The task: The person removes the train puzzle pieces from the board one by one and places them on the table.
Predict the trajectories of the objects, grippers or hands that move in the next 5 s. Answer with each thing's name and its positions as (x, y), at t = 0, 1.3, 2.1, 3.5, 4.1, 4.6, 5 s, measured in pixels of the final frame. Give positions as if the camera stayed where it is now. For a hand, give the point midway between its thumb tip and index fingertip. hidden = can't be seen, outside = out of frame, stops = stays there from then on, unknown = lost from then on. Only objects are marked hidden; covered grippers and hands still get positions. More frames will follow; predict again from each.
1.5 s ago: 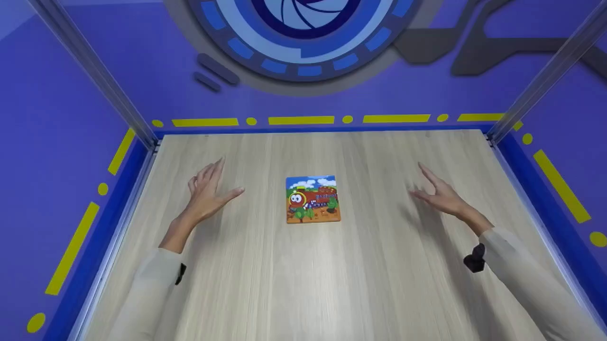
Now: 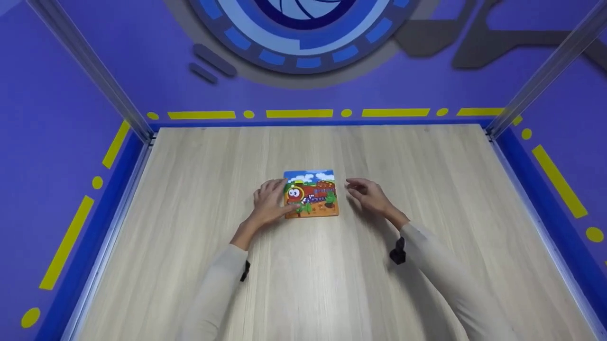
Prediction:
corner puzzle piece with cloud and red cargo: (325, 179) (325, 179) (330, 189) (328, 187) (341, 185) (377, 185) (409, 189)
left hand: (296, 194) (321, 191) (323, 197) stops
right hand: (352, 189) (340, 189) (333, 193) (331, 189) (346, 185) (381, 186) (413, 190)

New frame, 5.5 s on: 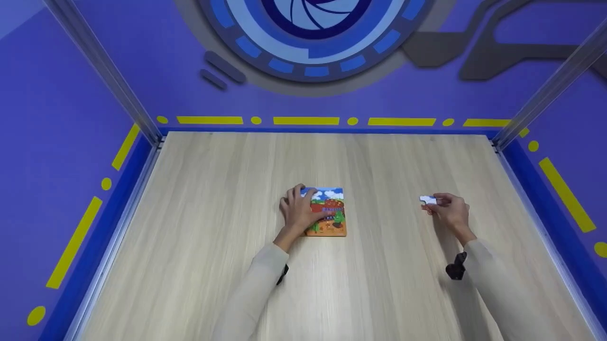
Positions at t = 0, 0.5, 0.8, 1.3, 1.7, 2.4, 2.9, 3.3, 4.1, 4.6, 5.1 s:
edge puzzle piece with blue sky and cloud: (320, 195) (320, 195) (320, 195) (320, 195) (320, 195) (318, 195) (317, 194) (320, 195) (356, 192) (384, 197) (396, 200)
left hand: (328, 205) (329, 204) (328, 204) (317, 201) stops
right hand: (433, 204) (433, 205) (430, 201) (389, 198) (344, 199) (326, 196) (325, 197) (326, 197) (367, 189) (393, 194) (406, 198)

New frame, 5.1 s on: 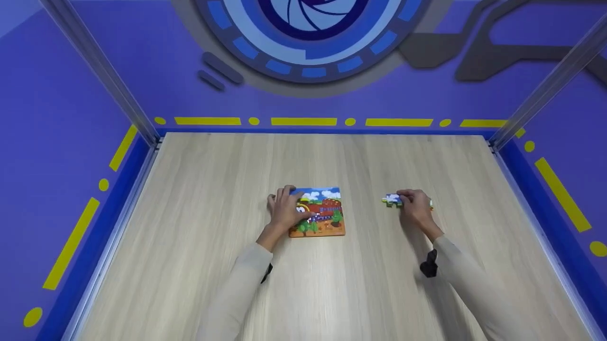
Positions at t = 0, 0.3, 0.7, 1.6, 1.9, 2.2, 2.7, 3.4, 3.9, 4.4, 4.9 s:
corner puzzle piece with sky and green hill: (302, 196) (302, 196) (302, 196) (302, 196) (302, 196) (302, 196) (300, 195) (301, 196) (301, 196) (320, 193) (350, 194)
right hand: (403, 198) (402, 199) (397, 203) (383, 197) (359, 198) (325, 198) (311, 198) (308, 199) (308, 197) (324, 195) (355, 196)

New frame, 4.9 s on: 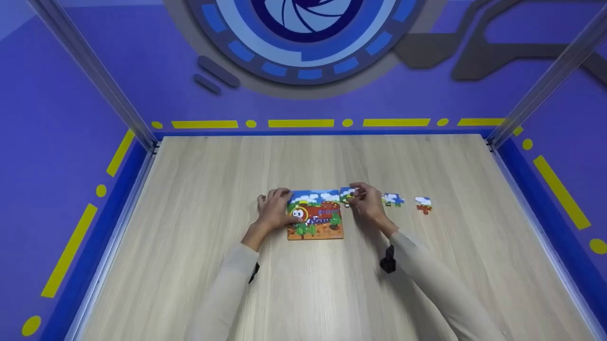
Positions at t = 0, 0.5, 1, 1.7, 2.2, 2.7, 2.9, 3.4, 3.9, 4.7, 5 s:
corner puzzle piece with sky and green hill: (348, 195) (359, 197) stops
edge puzzle piece with red train carriage: (331, 214) (331, 214) (331, 214) (331, 214) (330, 215) (330, 212) (331, 212) (335, 211) (372, 217) (423, 221) (426, 222)
left hand: (302, 208) (302, 208) (302, 209) (319, 222) stops
right hand: (353, 197) (365, 199) (367, 200) (339, 214) (337, 216) (338, 214) (338, 213) (346, 211) (381, 214) (432, 223) (435, 224)

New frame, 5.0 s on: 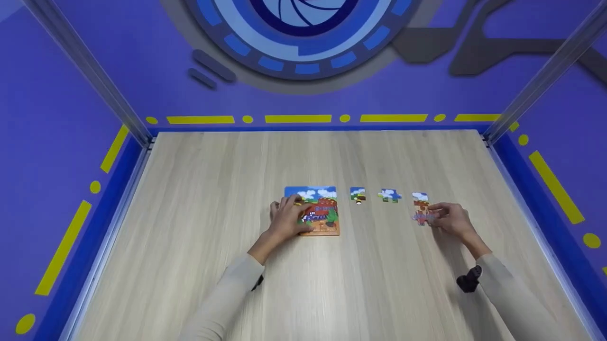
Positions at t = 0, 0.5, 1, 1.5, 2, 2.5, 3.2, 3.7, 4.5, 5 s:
center puzzle piece with red train body and wheels: (311, 210) (311, 210) (311, 210) (311, 210) (311, 210) (311, 211) (311, 209) (311, 208) (348, 209) (384, 217)
right hand: (431, 219) (430, 221) (425, 213) (371, 213) (321, 210) (315, 210) (315, 210) (313, 209) (352, 210) (389, 217)

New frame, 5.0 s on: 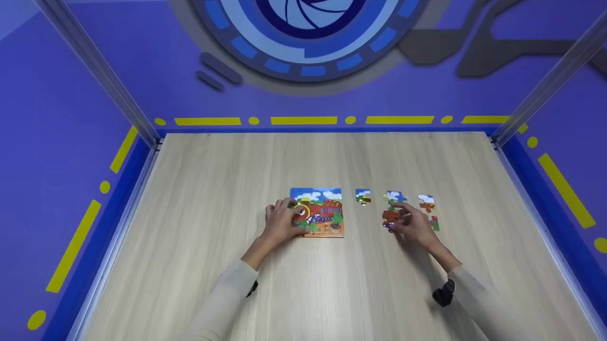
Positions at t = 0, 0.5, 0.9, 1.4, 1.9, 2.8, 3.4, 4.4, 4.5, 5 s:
edge puzzle piece with train face: (301, 212) (301, 212) (301, 212) (301, 212) (301, 212) (301, 212) (301, 212) (301, 210) (301, 210) (315, 211)
right hand: (395, 219) (405, 220) (403, 217) (402, 219) (402, 211) (336, 215) (309, 213) (308, 214) (309, 213) (322, 212)

